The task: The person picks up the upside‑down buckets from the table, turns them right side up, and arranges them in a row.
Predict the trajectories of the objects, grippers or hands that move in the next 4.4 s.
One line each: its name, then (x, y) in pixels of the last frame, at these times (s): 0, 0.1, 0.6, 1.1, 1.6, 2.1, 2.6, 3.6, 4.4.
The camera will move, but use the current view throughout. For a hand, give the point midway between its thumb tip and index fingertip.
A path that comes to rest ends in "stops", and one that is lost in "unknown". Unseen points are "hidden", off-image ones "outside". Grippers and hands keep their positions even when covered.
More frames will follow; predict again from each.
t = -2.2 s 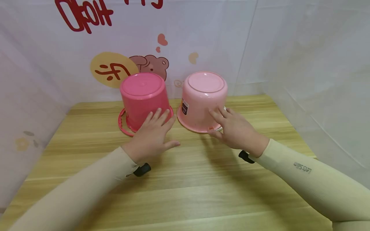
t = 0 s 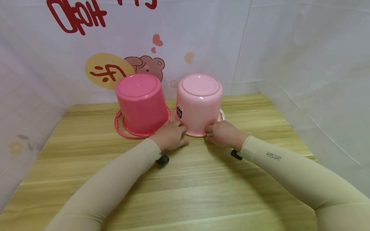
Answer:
light pink bucket with white handle: (199, 105) (199, 104) (200, 102) (200, 100) (201, 98) (200, 96) (201, 93) (202, 91) (200, 96)
left hand: (188, 137) (188, 137) (188, 131) (187, 126) (187, 123) (187, 120) (188, 115) (188, 106) (187, 100)
right hand: (209, 139) (209, 139) (207, 135) (207, 131) (208, 126) (209, 123) (210, 119) (213, 108) (211, 98)

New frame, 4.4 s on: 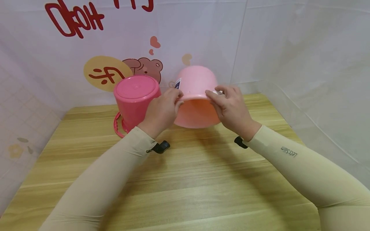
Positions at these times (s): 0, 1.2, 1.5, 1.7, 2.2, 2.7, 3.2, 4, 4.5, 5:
light pink bucket with white handle: (197, 96) (198, 111) (199, 111) (200, 110) (201, 108) (202, 107) (201, 104) (201, 102) stops
left hand: (184, 100) (183, 96) (183, 94) (181, 95) (177, 94) (178, 93) (176, 90) stops
right hand: (208, 98) (209, 92) (212, 91) (214, 88) (217, 81) (221, 83) (225, 87) (227, 83) (228, 84) (229, 87)

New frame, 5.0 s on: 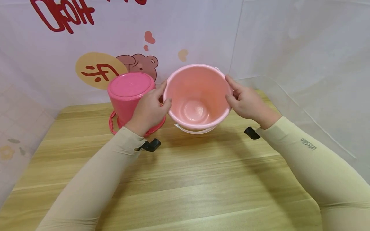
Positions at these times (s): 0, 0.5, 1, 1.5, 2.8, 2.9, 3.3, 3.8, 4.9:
left hand: (171, 87) (170, 88) (175, 91) (173, 90) (175, 90) (175, 90) (176, 88) (176, 87) (170, 101)
right hand: (227, 85) (224, 86) (217, 92) (219, 91) (213, 93) (214, 91) (215, 89) (215, 87) (194, 101)

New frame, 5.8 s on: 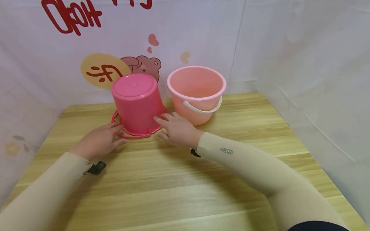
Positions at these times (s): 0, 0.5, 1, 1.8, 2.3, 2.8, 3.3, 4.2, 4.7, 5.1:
hot pink bucket with matching handle: (138, 105) (138, 105) (138, 104) (138, 105) (135, 105) (137, 104) (137, 102) (138, 98) (137, 97) (135, 95)
left hand: (126, 135) (128, 136) (129, 137) (129, 139) (129, 140) (127, 139) (126, 135) (125, 128) (123, 125) (121, 121)
right hand: (156, 127) (152, 136) (153, 138) (154, 137) (156, 135) (157, 133) (152, 132) (151, 127) (150, 125) (149, 122)

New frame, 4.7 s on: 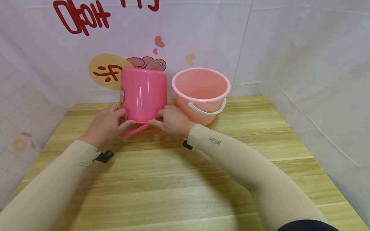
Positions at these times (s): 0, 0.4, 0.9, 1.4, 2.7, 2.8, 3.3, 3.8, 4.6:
hot pink bucket with matching handle: (144, 97) (143, 95) (141, 92) (139, 95) (136, 112) (136, 112) (134, 114) stops
left hand: (128, 124) (126, 121) (124, 115) (122, 107) (121, 101) (121, 101) (118, 98) (116, 94) (114, 91)
right hand: (154, 125) (153, 122) (153, 115) (152, 110) (149, 101) (149, 101) (148, 99) (149, 94) (152, 90)

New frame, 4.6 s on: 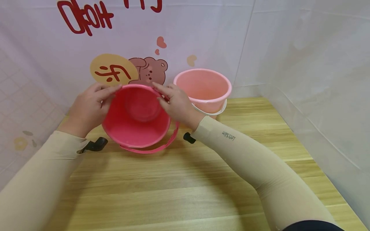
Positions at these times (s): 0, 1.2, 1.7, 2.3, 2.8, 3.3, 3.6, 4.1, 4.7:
hot pink bucket with matching handle: (137, 115) (132, 109) (129, 109) (129, 108) (130, 107) (130, 105) stops
left hand: (117, 91) (105, 84) (102, 85) (103, 85) (99, 86) (103, 87) (99, 87) (102, 92) (99, 90)
right hand: (154, 90) (156, 93) (155, 94) (155, 93) (154, 96) (154, 96) (152, 98) (154, 99) (154, 100)

